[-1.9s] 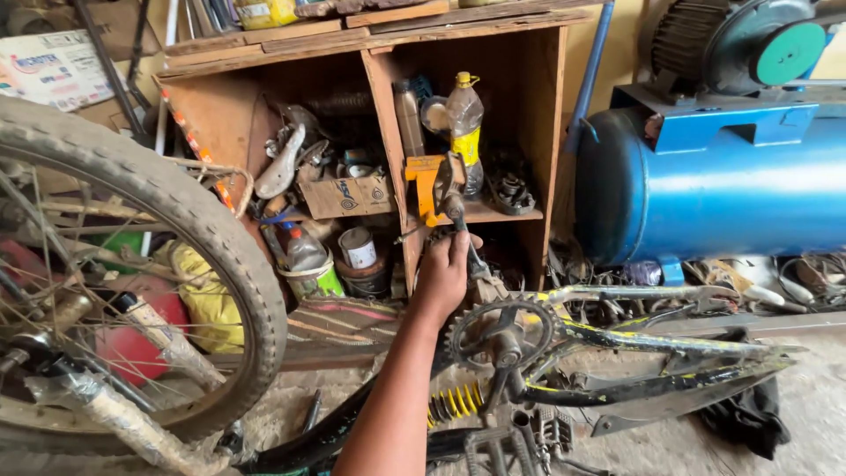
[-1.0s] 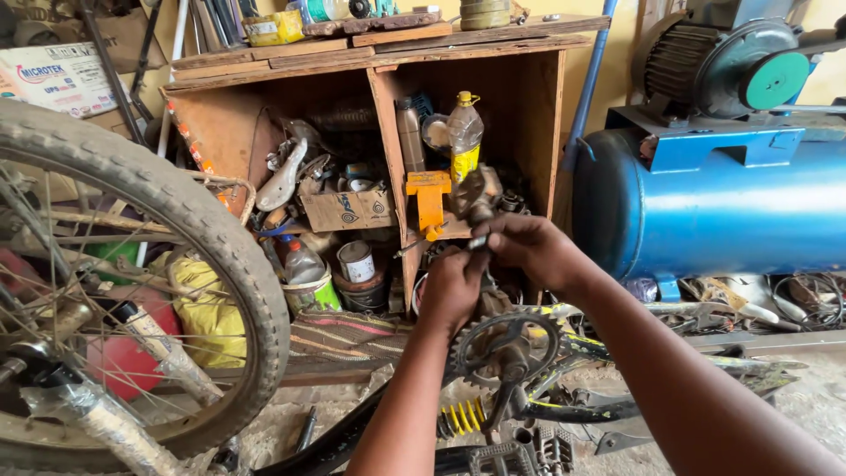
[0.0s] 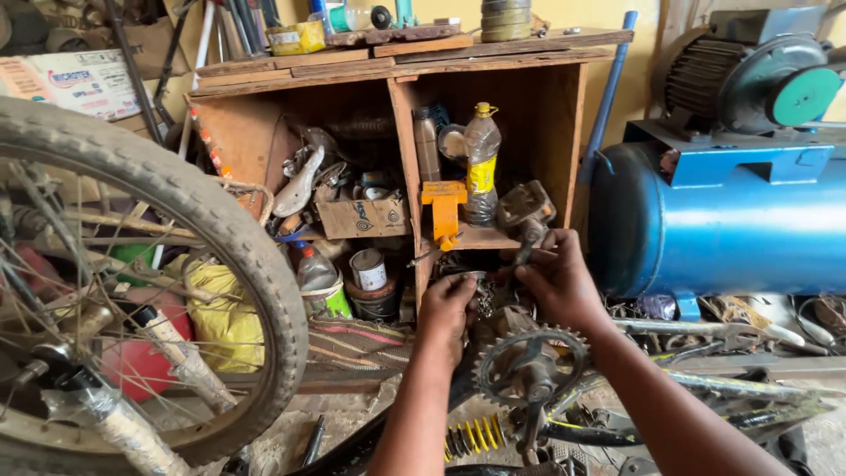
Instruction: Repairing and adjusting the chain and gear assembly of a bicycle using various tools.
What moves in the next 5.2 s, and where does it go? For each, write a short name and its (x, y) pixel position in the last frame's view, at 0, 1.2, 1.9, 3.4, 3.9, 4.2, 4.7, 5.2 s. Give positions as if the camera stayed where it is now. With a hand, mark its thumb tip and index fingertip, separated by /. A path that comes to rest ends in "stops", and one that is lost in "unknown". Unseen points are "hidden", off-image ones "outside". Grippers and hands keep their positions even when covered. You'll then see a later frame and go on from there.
black crank arm with metal pedal: (531, 233) (533, 237) (516, 232) (562, 259) (555, 265) (553, 270) (560, 284) (560, 284)
chainring with crank and pedal: (533, 372) (536, 373) (537, 374) (514, 373) stops
steel-headed hammer: hidden hidden hidden hidden (575, 300) (557, 312) (582, 266) (543, 265)
left hand: (475, 281)/(476, 279) (486, 298)/(478, 301) (493, 301)/(489, 297) (486, 305)/(494, 300) (482, 309)/(489, 302) (479, 313)/(486, 304) (434, 314)/(434, 328) (474, 417)/(452, 421)
right hand: (522, 271)/(540, 247) (523, 275)/(533, 241) (507, 288)/(497, 256) (748, 452)/(737, 433) (612, 315)/(587, 275) (586, 319)/(556, 283) (590, 298)/(596, 281) (585, 300)/(576, 266)

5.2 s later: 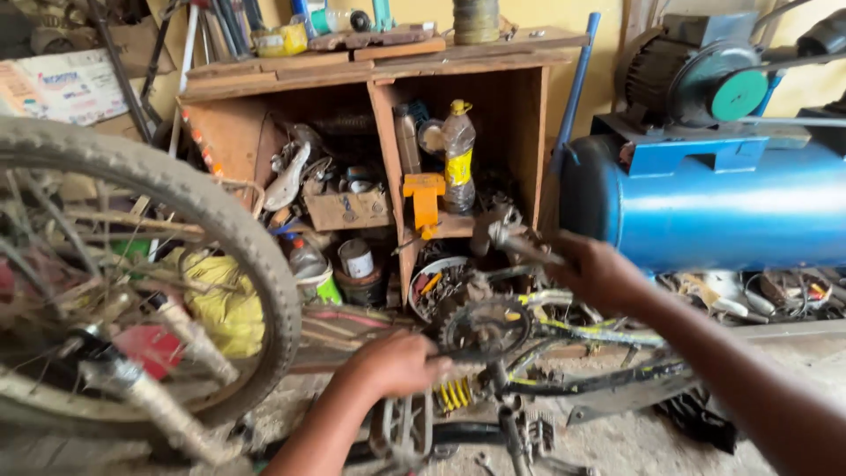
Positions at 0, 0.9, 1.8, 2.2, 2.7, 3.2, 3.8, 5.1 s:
black crank arm with metal pedal: (531, 266) (531, 266) (531, 266) (531, 266) (531, 266) (531, 266) (531, 266) (438, 217)
chainring with crank and pedal: (485, 335) (491, 345) (498, 345) (497, 352) (488, 343) (488, 343) hidden (482, 323)
steel-headed hammer: (513, 241) (522, 263) (527, 259) (530, 256) (563, 433) hidden hidden hidden
small metal nut: hidden hidden hidden hidden (371, 364) (418, 350) hidden hidden
left hand: (453, 362)/(435, 369) (461, 364)/(426, 372) (461, 359)/(423, 368) (454, 370)/(416, 372) (346, 330)/(393, 330) (344, 326)/(424, 303) (363, 328)/(418, 288) (459, 248)/(453, 248)
right hand: (545, 268)/(540, 241) (550, 284)/(535, 268) (634, 121)/(631, 113) (550, 289)/(549, 261) (546, 431)/(548, 442) unknown

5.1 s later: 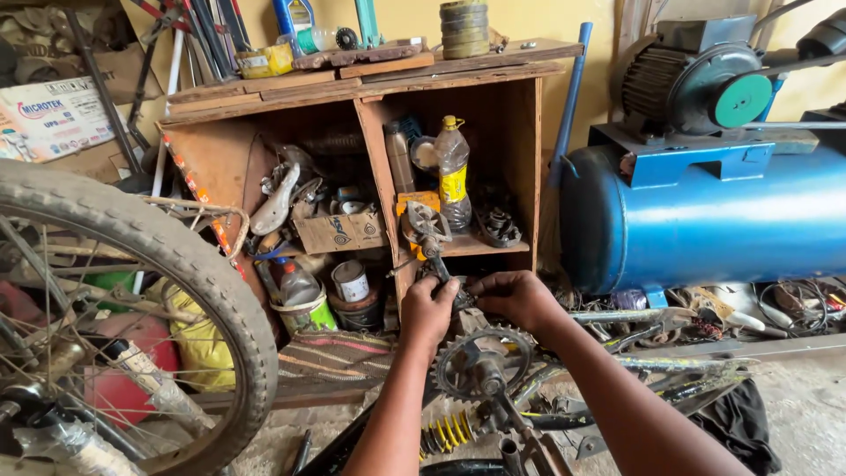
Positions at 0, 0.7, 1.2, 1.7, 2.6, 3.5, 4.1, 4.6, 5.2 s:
right hand: (480, 305)/(474, 294) (477, 304)/(472, 295) (475, 303)/(476, 295) (474, 302)/(475, 296) (478, 303)/(473, 293) (479, 294)/(476, 287) (479, 306)/(475, 295) (475, 292)/(487, 303) (484, 277)/(479, 284)

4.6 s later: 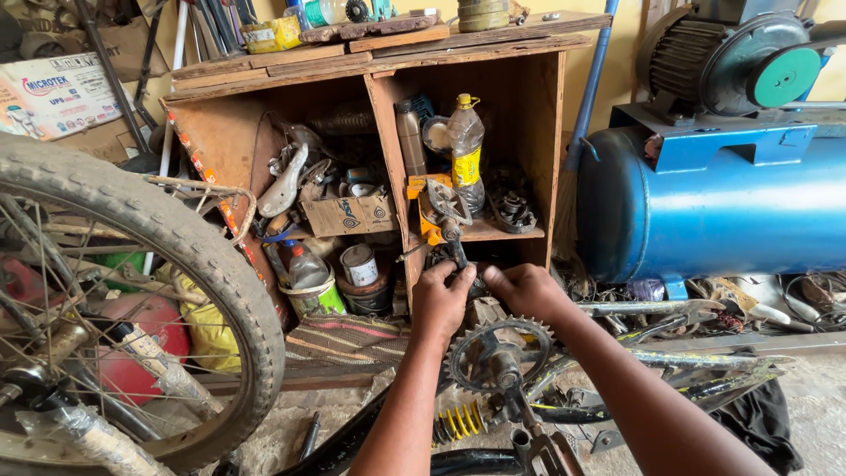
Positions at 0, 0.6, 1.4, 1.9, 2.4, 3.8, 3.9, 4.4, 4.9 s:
chainring with crank and pedal: (502, 360) (499, 359) (504, 358) (501, 359) (502, 362) (524, 359) (525, 359) (540, 357) (503, 367)
right hand: (487, 277)/(500, 289) (498, 261)/(492, 269) (489, 276)/(494, 275) (485, 284)/(492, 287) (482, 282)/(489, 284) outside outside outside outside

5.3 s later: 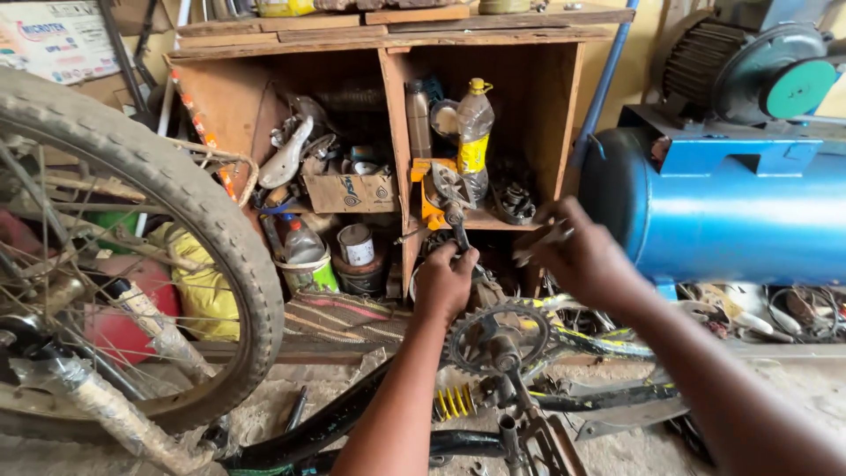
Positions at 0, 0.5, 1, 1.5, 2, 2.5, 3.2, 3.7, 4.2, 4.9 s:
black crank arm with metal pedal: (455, 214) (453, 217) (451, 218) (426, 241) (431, 242) (429, 240) (432, 235) (445, 224) stops
small silver wrench: (545, 242) (522, 271) (515, 248) (510, 275) (510, 278) (503, 256) (490, 254) (496, 244) (501, 279) (507, 252)
left hand: (476, 249)/(465, 250) (476, 251)/(462, 248) (476, 253)/(467, 255) (460, 252)/(457, 270) (462, 252)/(456, 270) (461, 254)/(454, 263) (466, 255)/(457, 254) (477, 250)/(467, 253) (474, 250)/(464, 249) (471, 248)/(455, 258)
right hand: (539, 253)/(545, 223) (515, 278)/(530, 266) (528, 260)/(517, 247) (515, 282)/(494, 262) (534, 296)/(512, 274) (497, 259)/(489, 251) (471, 214)/(476, 211) (511, 220)/(502, 214) (513, 279)/(508, 275) (475, 235)/(483, 241)

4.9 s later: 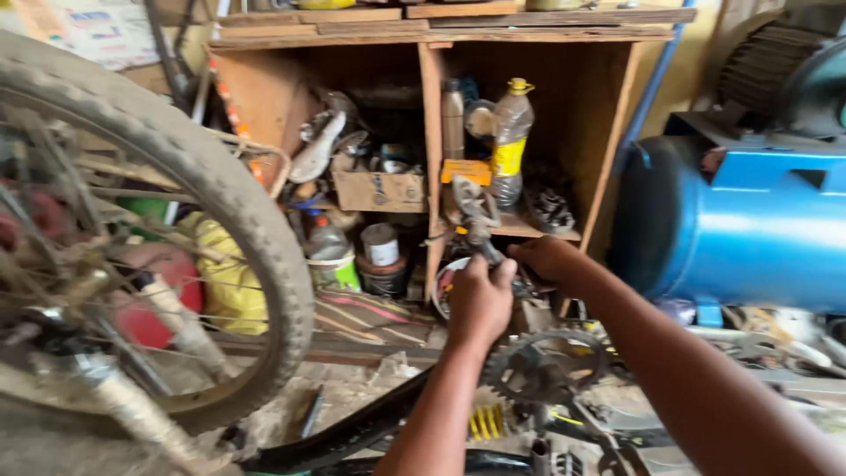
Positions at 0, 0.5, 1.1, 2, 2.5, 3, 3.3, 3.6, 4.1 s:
black crank arm with metal pedal: (477, 231) (443, 253) (440, 267) (443, 259) (437, 274) (441, 262) stops
small silver wrench: (547, 268) (547, 253) (530, 278) (526, 281) (523, 286) (531, 291) (543, 269) (525, 273) (524, 289)
left hand: (508, 262)/(489, 271) (482, 263)/(469, 282) (462, 262)/(442, 259) (467, 257)/(445, 255) (460, 268)/(449, 270) (465, 261)/(444, 262) stops
right hand: (508, 246)/(516, 253) (531, 224)/(529, 239) (525, 278)/(510, 275) (523, 270)/(527, 269) (521, 287)/(523, 279) (541, 286)/(548, 296) (550, 256)/(549, 261) (517, 273)/(515, 272) (527, 295)/(508, 279)

